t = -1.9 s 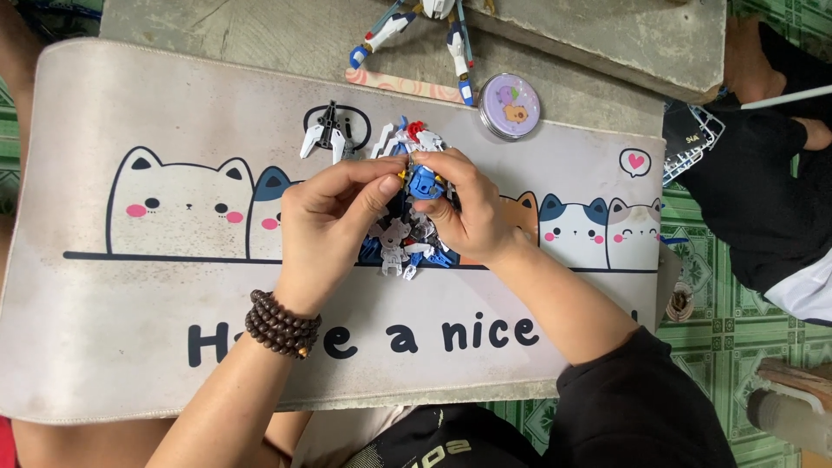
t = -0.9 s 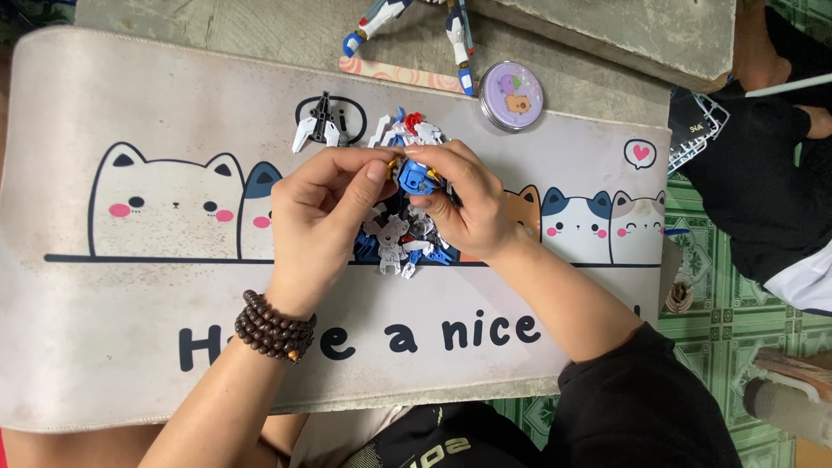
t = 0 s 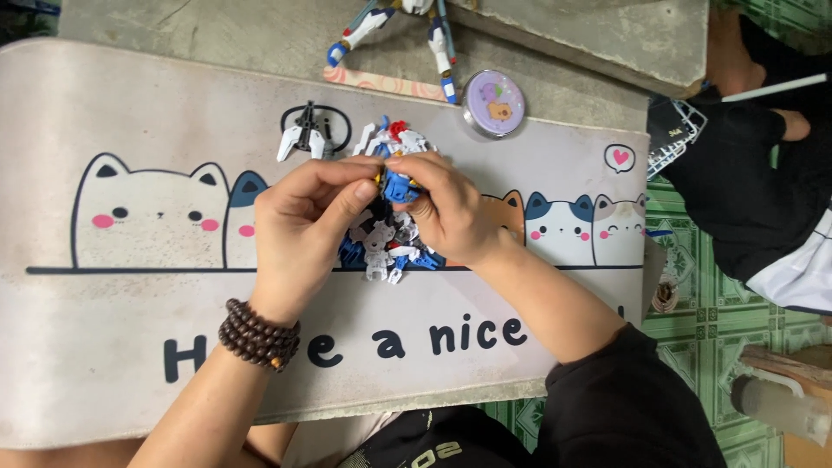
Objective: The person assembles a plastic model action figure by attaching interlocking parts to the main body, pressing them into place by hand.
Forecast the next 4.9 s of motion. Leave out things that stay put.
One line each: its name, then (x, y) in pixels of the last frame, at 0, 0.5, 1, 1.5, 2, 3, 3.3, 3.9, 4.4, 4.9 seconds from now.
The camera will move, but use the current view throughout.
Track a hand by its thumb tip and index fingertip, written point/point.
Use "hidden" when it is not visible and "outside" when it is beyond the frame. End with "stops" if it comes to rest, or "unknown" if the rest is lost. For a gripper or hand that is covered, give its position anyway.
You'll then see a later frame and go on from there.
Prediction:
blue and yellow model torso piece: (399, 187) (406, 183) (412, 182) (411, 191) (405, 197) (406, 199) (409, 195) (414, 197) (416, 196) (420, 179)
left hand: (375, 182)/(376, 170) (386, 202)/(343, 129) (393, 205)/(351, 134) (402, 214)/(361, 149) (408, 225)/(359, 148) (358, 209)/(379, 152) (385, 222)/(393, 175) (397, 212)/(399, 179) (398, 212)/(400, 184) (391, 224)/(405, 181)
right hand: (393, 196)/(388, 158) (400, 200)/(409, 169) (395, 200)/(410, 152) (390, 208)/(410, 168) (398, 215)/(414, 193) (397, 219)/(401, 173) (408, 213)/(415, 171) (406, 223)/(422, 177) (415, 223)/(428, 176) (413, 210)/(442, 162)

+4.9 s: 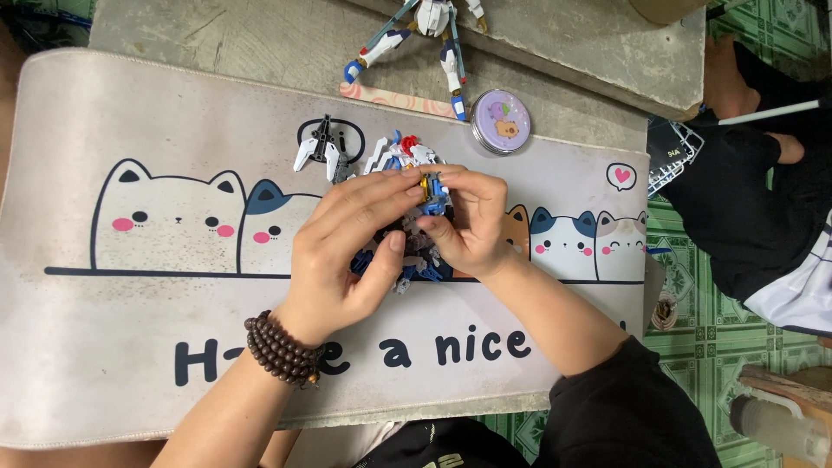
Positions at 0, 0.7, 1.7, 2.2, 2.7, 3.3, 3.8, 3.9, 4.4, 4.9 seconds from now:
blue and yellow model torso piece: (433, 195) (423, 210) (414, 221) (412, 209) (408, 203) (410, 212) stops
left hand: (406, 237)/(421, 197) (413, 228)/(415, 191) (408, 240)/(415, 219) (413, 231)/(409, 183) (407, 226)/(408, 169) (403, 224)/(409, 170) (409, 226)/(416, 177) (410, 228)/(417, 177) (420, 240)/(419, 182) (423, 243)/(415, 179)
right hand: (423, 224)/(452, 179) (401, 228)/(419, 193) (412, 238)/(400, 200) (416, 237)/(410, 180) (428, 219)/(404, 163) (420, 221)/(405, 181) (426, 224)/(416, 186) (428, 226)/(417, 186) stops

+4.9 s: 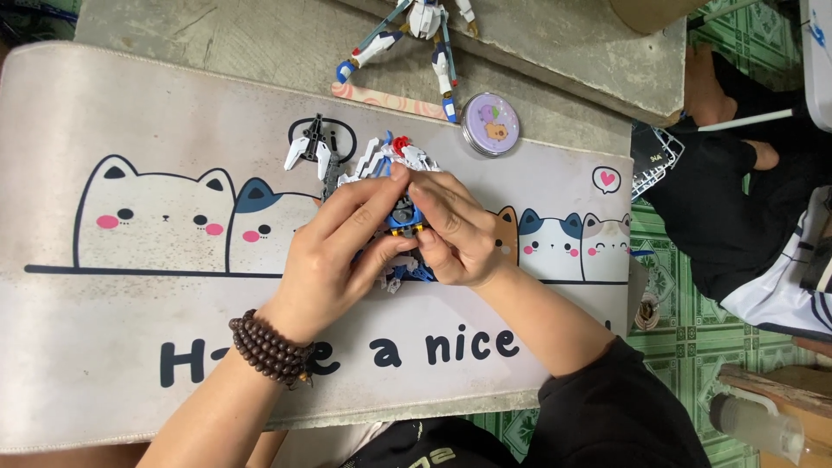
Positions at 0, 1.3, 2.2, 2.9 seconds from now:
blue and yellow model torso piece: (406, 214) (406, 201) (409, 211) (408, 184)
left hand: (413, 242)/(406, 177) (401, 229)/(394, 177) (405, 230)/(400, 185) (366, 240)/(298, 130)
right hand: (420, 231)/(407, 190) (428, 210)/(407, 172) (428, 220)/(403, 178) (425, 187)/(419, 161)

